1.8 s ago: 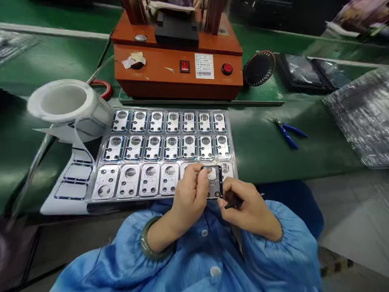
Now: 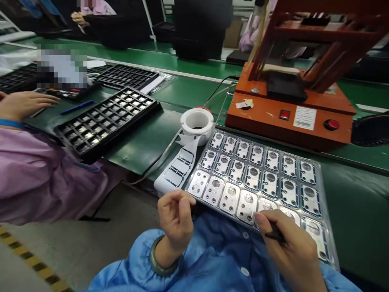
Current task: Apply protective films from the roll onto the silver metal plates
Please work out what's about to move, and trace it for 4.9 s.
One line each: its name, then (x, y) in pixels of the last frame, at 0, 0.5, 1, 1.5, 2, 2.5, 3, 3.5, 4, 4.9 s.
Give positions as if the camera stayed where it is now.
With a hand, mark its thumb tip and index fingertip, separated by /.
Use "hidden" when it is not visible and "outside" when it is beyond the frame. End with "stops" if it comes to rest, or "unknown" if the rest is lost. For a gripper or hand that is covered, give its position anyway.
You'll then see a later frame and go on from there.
blue-edged protective film: (173, 177) (173, 177) (173, 177) (173, 177) (175, 189) (156, 189) (198, 197) (254, 226) (288, 227) (312, 229)
black tweezers: (274, 234) (251, 217) (249, 219) (247, 219) (246, 220) (245, 220) (267, 235) (288, 263) (336, 291) (357, 279)
left hand: (182, 201)/(179, 193) (177, 187)/(159, 178) (171, 184)/(160, 177) (169, 185)/(169, 182) (163, 196)/(163, 198) (143, 200)/(138, 204) (186, 202)/(184, 196) (237, 230)/(245, 225) (235, 212)/(237, 192) (293, 233)/(291, 237)
right hand: (258, 220)/(257, 223) (238, 210)/(239, 213) (237, 211)/(238, 214) (237, 209)/(238, 212) (236, 212)/(237, 215) (238, 211)/(239, 217) (249, 218)/(246, 216) (265, 245)/(263, 252) (296, 253)/(300, 267) (325, 253)/(323, 263)

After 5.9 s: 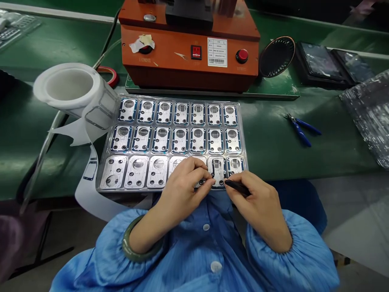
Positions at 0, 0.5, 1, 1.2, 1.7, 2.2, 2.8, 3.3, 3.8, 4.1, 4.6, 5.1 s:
black tweezers: (237, 187) (236, 187) (235, 186) (235, 187) (235, 186) (235, 186) (237, 188) (233, 186) (229, 183) (229, 183) (246, 197) (236, 196)
left hand: (211, 179)/(211, 182) (211, 179)/(210, 182) (211, 178)/(210, 183) (211, 178)/(210, 183) (211, 178)/(210, 182) (210, 179)/(209, 181) (211, 179)/(209, 181) (210, 179)/(210, 180) (209, 179)/(209, 179) (209, 179)/(208, 180) (204, 183)/(207, 183) (194, 181)/(200, 180)
right hand: (230, 185)/(227, 189) (230, 185)/(228, 189) (230, 185)/(228, 188) (229, 185)/(227, 187) (228, 184)/(227, 187) (229, 184)/(225, 186) (229, 185)/(226, 188) (228, 185)/(229, 190) (223, 184)/(232, 189) (223, 184)/(231, 189) (226, 191)/(227, 193) (220, 186)/(220, 187)

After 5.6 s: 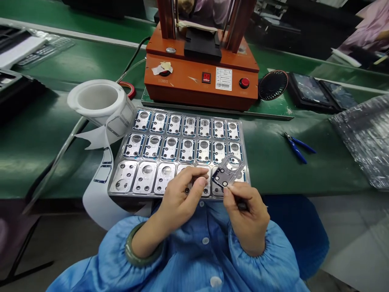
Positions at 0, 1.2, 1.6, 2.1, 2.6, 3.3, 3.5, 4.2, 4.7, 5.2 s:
silver metal plate: (228, 173) (212, 183) (198, 192) (174, 203) (147, 204) (139, 185) (144, 186) (157, 201) (156, 210) (154, 206)
blue-edged protective film: (226, 174) (212, 183) (198, 192) (175, 202) (149, 203) (141, 185) (146, 185) (158, 201) (157, 210) (155, 206)
black tweezers: (242, 205) (229, 216) (221, 224) (197, 235) (169, 236) (162, 203) (166, 200) (181, 185) (176, 186) (180, 185)
left hand: (201, 181)/(207, 171) (199, 186)/(201, 188) (185, 189)/(194, 191) (161, 191)/(175, 200) (131, 191)/(149, 200) (123, 173)/(139, 186) (124, 175)/(141, 186) (150, 182)/(152, 202) (154, 186)/(149, 207) (153, 181)/(150, 202)
right hand: (227, 193)/(229, 193) (213, 203)/(214, 210) (205, 212)/(205, 222) (186, 220)/(182, 232) (161, 221)/(153, 231) (151, 197)/(149, 196) (152, 196)/(158, 206) (161, 180)/(164, 193) (157, 184)/(166, 198) (161, 183)/(165, 196)

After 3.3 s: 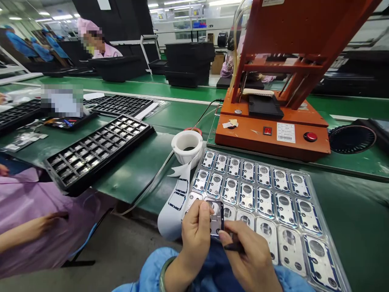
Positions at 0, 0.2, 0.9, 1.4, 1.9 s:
silver metal plate: (213, 218) (216, 220) (229, 242) (228, 252) (227, 247)
blue-edged protective film: (215, 218) (218, 219) (229, 242) (228, 252) (227, 247)
black tweezers: (234, 246) (236, 244) (252, 232) (247, 232) (252, 233)
left hand: (204, 203)/(210, 218) (205, 205)/(212, 219) (222, 218)/(221, 241) (225, 223)/(218, 244) (226, 218)/(219, 239)
right hand: (224, 235)/(221, 233) (224, 234)/(226, 247) (234, 221)/(232, 235) (230, 223)/(234, 240) (234, 224)/(235, 239)

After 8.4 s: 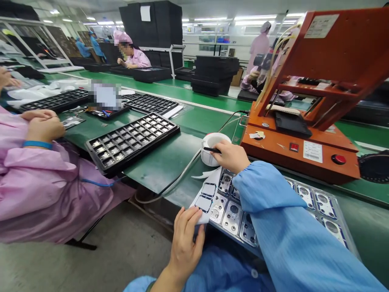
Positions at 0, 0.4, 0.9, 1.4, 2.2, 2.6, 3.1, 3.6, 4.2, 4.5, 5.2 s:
black tweezers: (212, 150) (217, 150) (229, 165) (218, 176) (226, 177) (215, 174) (227, 177) (224, 162) (220, 153) (222, 160) (215, 160)
left hand: (197, 225)/(202, 213) (197, 226)/(201, 215) (189, 220)/(187, 206) (200, 172)/(202, 171) (190, 169)/(191, 169) (190, 168)/(192, 169) (186, 164)/(188, 164) (193, 169)/(194, 164) (180, 170)/(183, 168) (174, 174)/(176, 172) (203, 172)/(199, 164)
right hand: (212, 153)/(214, 150) (215, 153)/(219, 151) (225, 165)/(226, 162) (215, 178)/(218, 159) (220, 177)/(221, 159) (223, 175)/(213, 163) (228, 175)/(220, 173) (221, 162)/(218, 152) (218, 157)/(217, 148) (217, 165)/(216, 154) (215, 164)/(213, 155)

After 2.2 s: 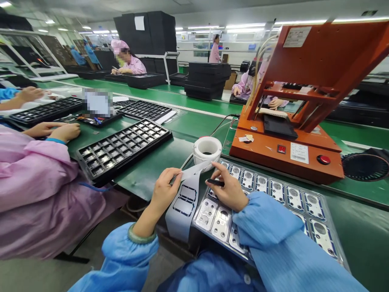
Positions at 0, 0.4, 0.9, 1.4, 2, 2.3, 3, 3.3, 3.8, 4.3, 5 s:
black tweezers: (215, 182) (205, 179) (217, 182) (213, 167) (210, 158) (212, 165) (205, 165) stops
left hand: (180, 175)/(182, 175) (180, 174)/(182, 175) (176, 170)/(179, 171) (183, 175)/(184, 170) (169, 177)/(173, 174) (163, 181)/(166, 180) (193, 178)/(190, 170) (200, 172)/(200, 171) (200, 168)/(200, 168) (198, 167)/(200, 168) (191, 180)/(194, 180)
right hand: (209, 182)/(210, 165) (213, 180)/(203, 168) (218, 180)/(210, 178) (211, 167)/(208, 157) (207, 162)/(207, 153) (207, 170)/(206, 159) (205, 169)/(203, 160) (206, 168)/(202, 161) (205, 165)/(203, 163) (204, 164)/(202, 163) (202, 164)/(200, 162)

